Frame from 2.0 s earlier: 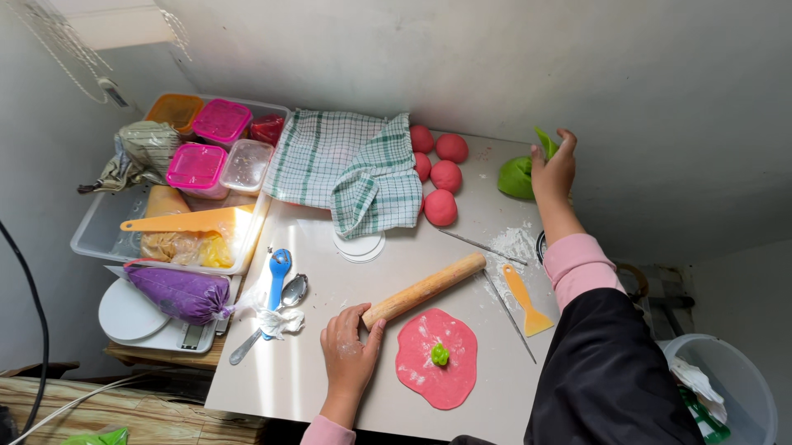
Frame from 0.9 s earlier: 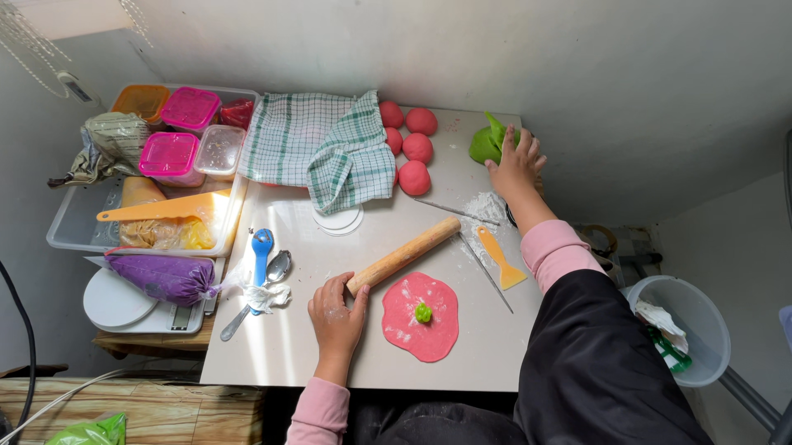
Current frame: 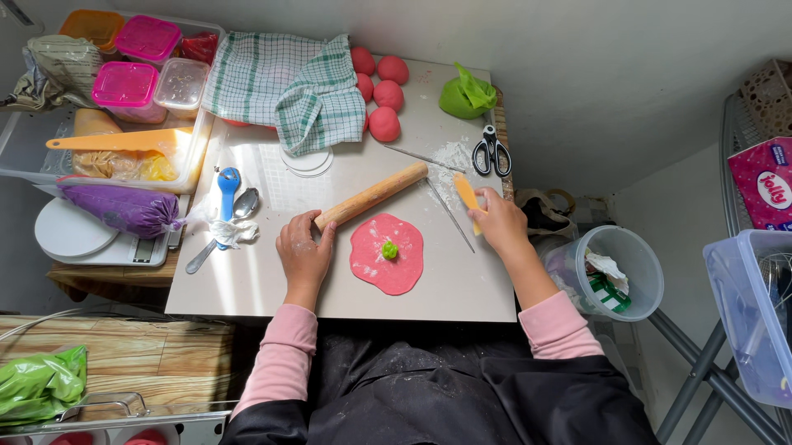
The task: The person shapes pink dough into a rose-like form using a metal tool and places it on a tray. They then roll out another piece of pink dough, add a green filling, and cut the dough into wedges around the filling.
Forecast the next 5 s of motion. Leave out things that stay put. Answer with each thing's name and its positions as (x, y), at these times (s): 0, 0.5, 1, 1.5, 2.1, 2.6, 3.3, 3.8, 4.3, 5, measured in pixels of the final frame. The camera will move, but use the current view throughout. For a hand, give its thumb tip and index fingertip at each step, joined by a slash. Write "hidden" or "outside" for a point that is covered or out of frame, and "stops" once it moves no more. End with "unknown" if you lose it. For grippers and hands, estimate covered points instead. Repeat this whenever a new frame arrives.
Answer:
orange plastic dough scraper: (468, 198) (474, 218) (420, 248) (424, 249) (465, 245) (443, 194) (415, 212) (404, 220) (403, 220) (398, 205)
right hand: (469, 213)/(477, 196) (453, 228)/(460, 226) (412, 254)/(415, 255) (416, 255)/(421, 255) (449, 257)/(458, 257) (434, 195)/(436, 193) (408, 204)/(413, 203) (397, 215)/(401, 215) (397, 218)/(399, 215) (392, 201)/(394, 198)

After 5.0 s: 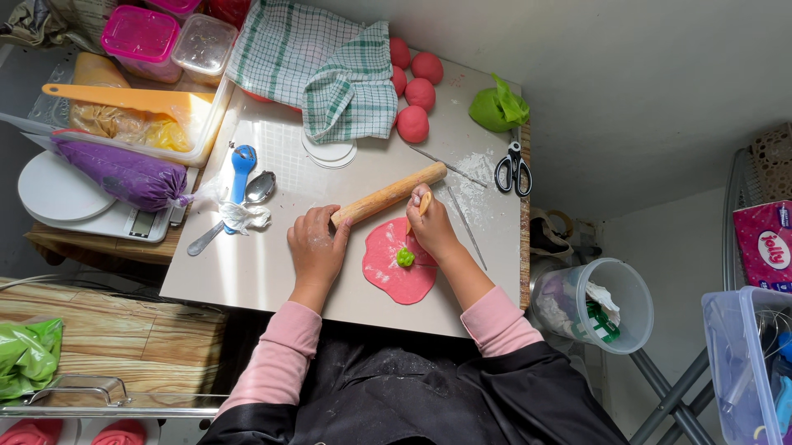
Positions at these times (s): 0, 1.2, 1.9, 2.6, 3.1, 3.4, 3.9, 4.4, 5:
orange plastic dough scraper: (420, 211) (429, 282) (429, 282) (453, 314) (403, 268) (396, 271) (383, 275) (386, 237) (395, 237)
left hand: (352, 218)/(337, 211) (349, 225)/(338, 212) (350, 224)/(338, 212) (351, 224)/(337, 213) (351, 226)/(338, 215) (351, 227)/(337, 215) (351, 228)/(337, 215) (338, 225)/(322, 211) (336, 226)/(322, 211)
right hand: (413, 206)/(416, 203) (421, 274)/(424, 273) (417, 275)/(420, 275) (437, 319)/(453, 308) (393, 272)/(394, 270) (392, 269)/(393, 268) (379, 272)/(378, 273) (376, 236)/(375, 233) (391, 235)/(391, 230)

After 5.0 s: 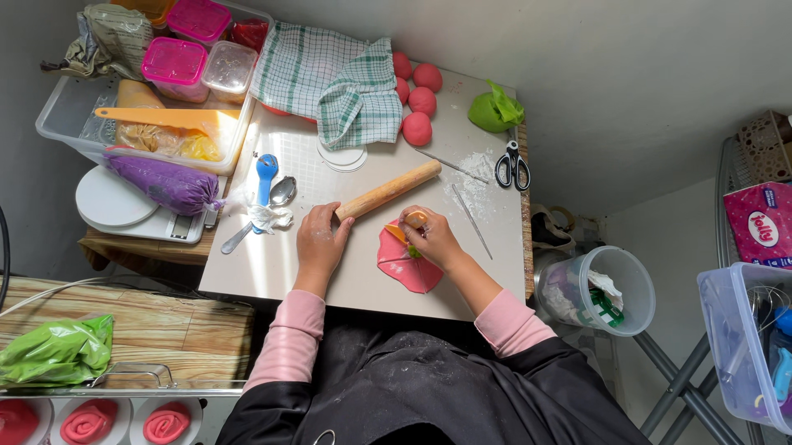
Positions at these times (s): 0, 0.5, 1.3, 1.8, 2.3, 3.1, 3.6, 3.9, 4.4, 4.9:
orange plastic dough scraper: (406, 225) (389, 212) (468, 222) (474, 231) stops
left hand: (351, 220)/(338, 207) (351, 217)/(337, 205) (340, 213)/(330, 197) (355, 241)/(350, 224) (430, 283)/(431, 267) (416, 274)/(416, 273) (413, 271)/(422, 269) (413, 268)/(415, 268) (403, 259)/(408, 260) (401, 262)/(403, 262)
right hand: (402, 224)/(402, 219) (384, 210)/(384, 207) (466, 228)/(471, 210) (447, 268)/(449, 265) (440, 258)/(441, 259) (441, 247)/(434, 242) (435, 256)/(433, 247) (435, 256)/(435, 252) (433, 248)/(431, 248) (427, 241)/(423, 242)

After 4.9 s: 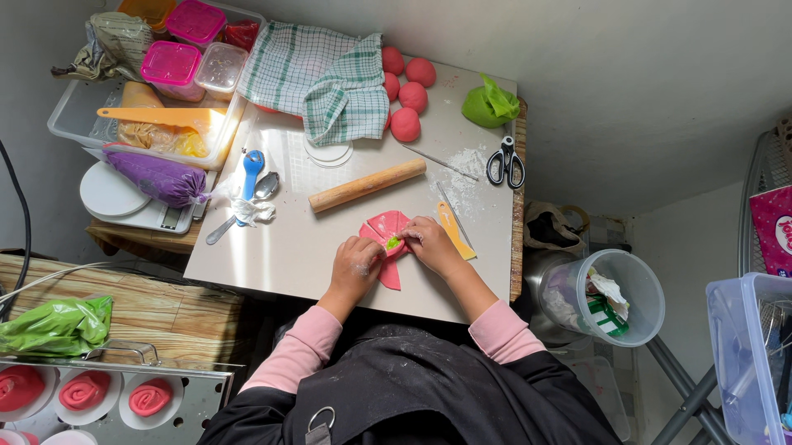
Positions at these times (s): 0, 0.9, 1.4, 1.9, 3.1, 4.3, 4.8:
thin metal rod tool: (455, 216) (455, 216) (455, 216) (457, 213) (422, 249) (391, 270) (384, 269)
left hand: (379, 258)/(379, 257) (373, 252)/(375, 245) (377, 244)/(376, 240) (374, 252)/(381, 234) (364, 266)/(367, 253) stops
right hand: (405, 238)/(400, 239) (409, 227)/(408, 213) (427, 270)/(429, 262) (457, 228)/(459, 226) (426, 258)/(425, 255) (403, 274)/(399, 268) (396, 271)/(393, 266)

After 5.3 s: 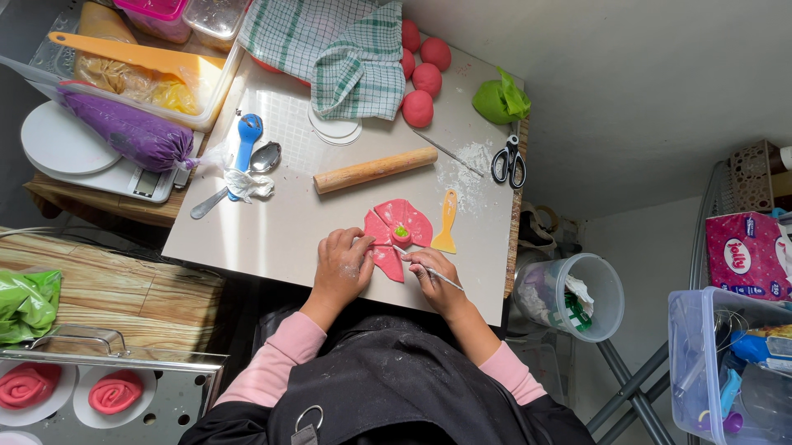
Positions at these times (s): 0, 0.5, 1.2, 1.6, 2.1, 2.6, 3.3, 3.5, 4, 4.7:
thin metal rod tool: (429, 268) (428, 264) (442, 258) (462, 249) (454, 249) (455, 242) (451, 241) (454, 237) (449, 235) (459, 192)
right hand: (410, 263)/(403, 258) (408, 260)/(405, 256) (412, 245)/(408, 239) (449, 241)/(435, 241) (438, 242)/(433, 242) (440, 234)/(434, 237) (436, 234)/(431, 236) (438, 231)/(432, 232) (434, 229)/(427, 232) (465, 207)/(465, 209)

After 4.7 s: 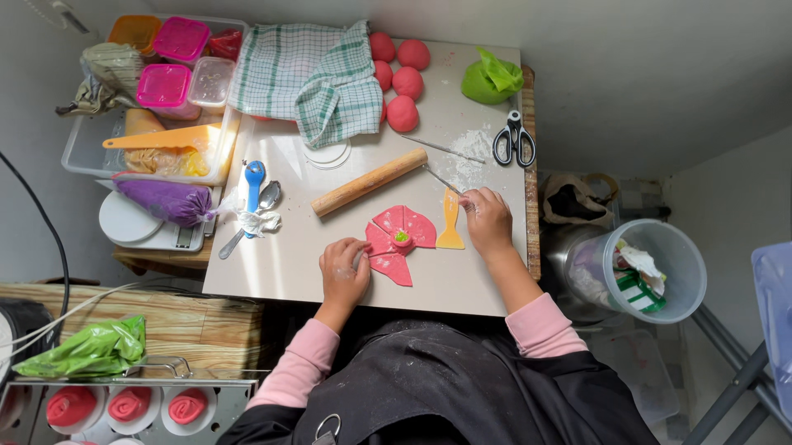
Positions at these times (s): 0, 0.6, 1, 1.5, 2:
left hand: (364, 256)/(368, 247) (376, 215)/(375, 201) (380, 234)/(377, 211) (377, 225)/(371, 204) (372, 223)/(373, 208)
right hand: (458, 200)/(463, 202) (403, 207)/(394, 197) (415, 219)/(393, 211) (410, 209)/(398, 200) (388, 208)/(393, 209)

